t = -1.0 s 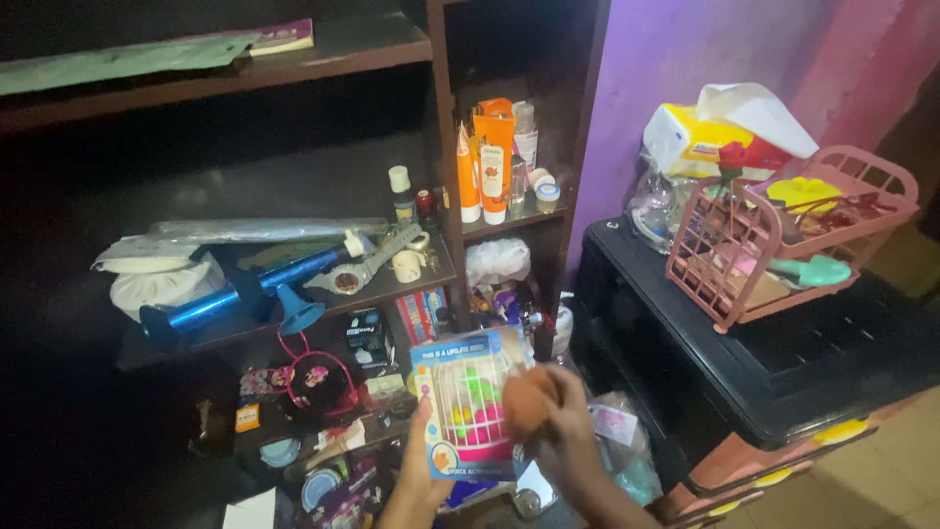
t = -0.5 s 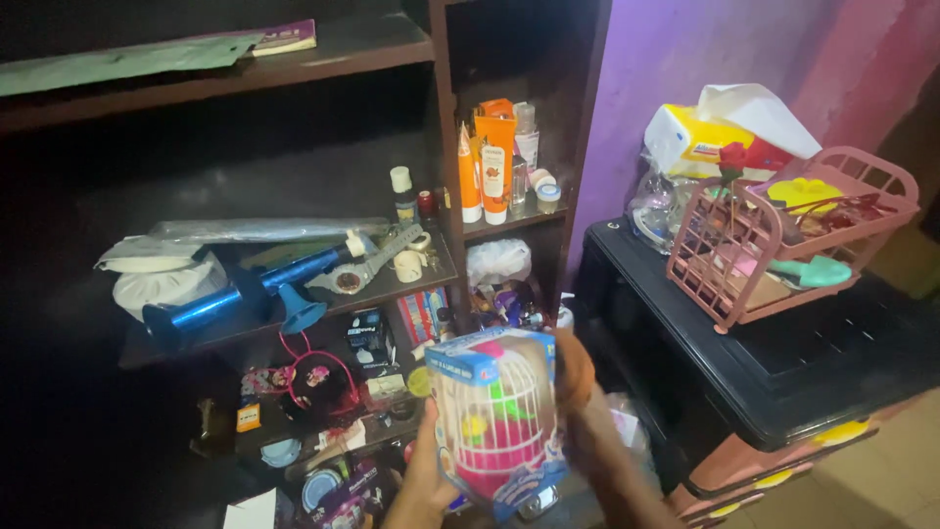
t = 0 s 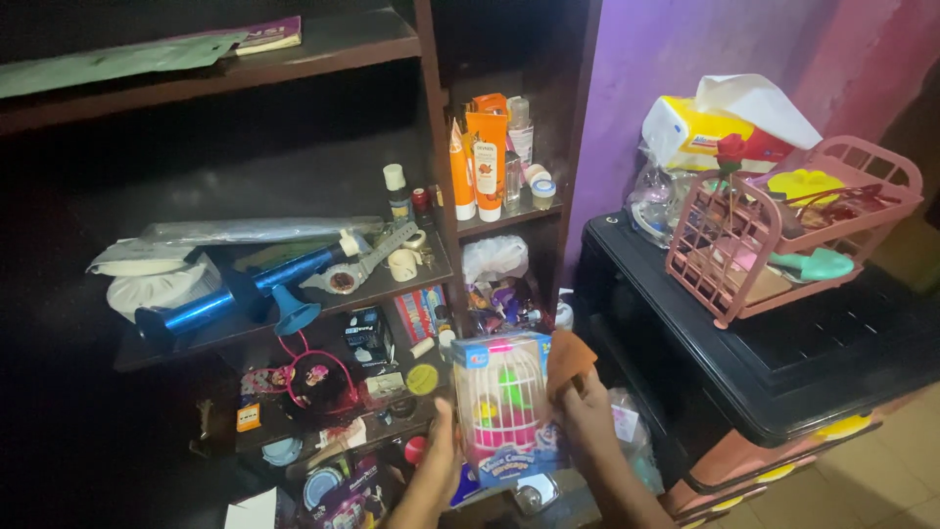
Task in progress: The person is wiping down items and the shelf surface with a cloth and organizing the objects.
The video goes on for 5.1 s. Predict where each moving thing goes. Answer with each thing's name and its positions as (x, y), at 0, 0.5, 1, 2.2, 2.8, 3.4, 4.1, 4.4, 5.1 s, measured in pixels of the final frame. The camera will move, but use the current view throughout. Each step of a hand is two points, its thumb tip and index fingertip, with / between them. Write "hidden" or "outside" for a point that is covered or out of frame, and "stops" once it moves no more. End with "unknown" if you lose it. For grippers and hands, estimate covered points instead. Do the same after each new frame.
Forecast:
blue toy birdcage box: (507, 408) (458, 392) (462, 408) (504, 393) (496, 376) (447, 343) (298, 57) outside outside
orange-brown cloth: (568, 361) (496, 428) (504, 366) (574, 382) (571, 376) (553, 402) (441, 267) (405, 114) (398, 105)
left hand: (439, 399)/(465, 382) (427, 401)/(448, 387) (422, 405)/(456, 391) (439, 395)/(474, 378) (493, 411)/(459, 370) (436, 378)/(394, 340) (270, 106)/outside outside outside
right hand: (564, 391)/(558, 363) (495, 448)/(489, 393) (506, 386)/(503, 332) (567, 412)/(560, 375) (573, 390)/(535, 382) (549, 438)/(531, 378) (421, 284)/(429, 174) (449, 160)/outside (447, 139)/outside

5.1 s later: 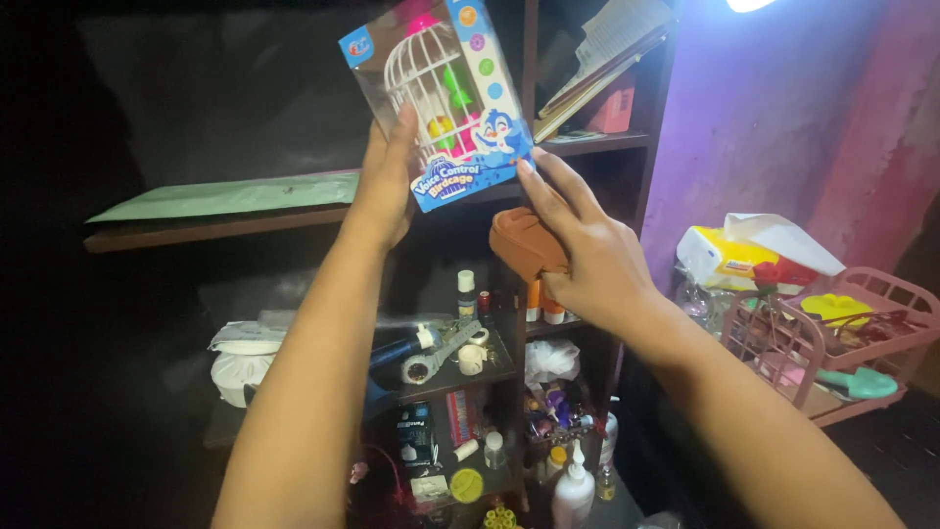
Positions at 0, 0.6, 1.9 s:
blue toy birdcage box: (436, 100) (440, 102) (473, 117)
orange-brown cloth: (524, 245) (509, 249) (500, 284)
left hand: (405, 114)/(416, 99) (414, 113)/(417, 98) (455, 126)/(402, 82)
right hand: (556, 272)/(519, 168) (531, 271)/(513, 177) (452, 212)/(549, 119)

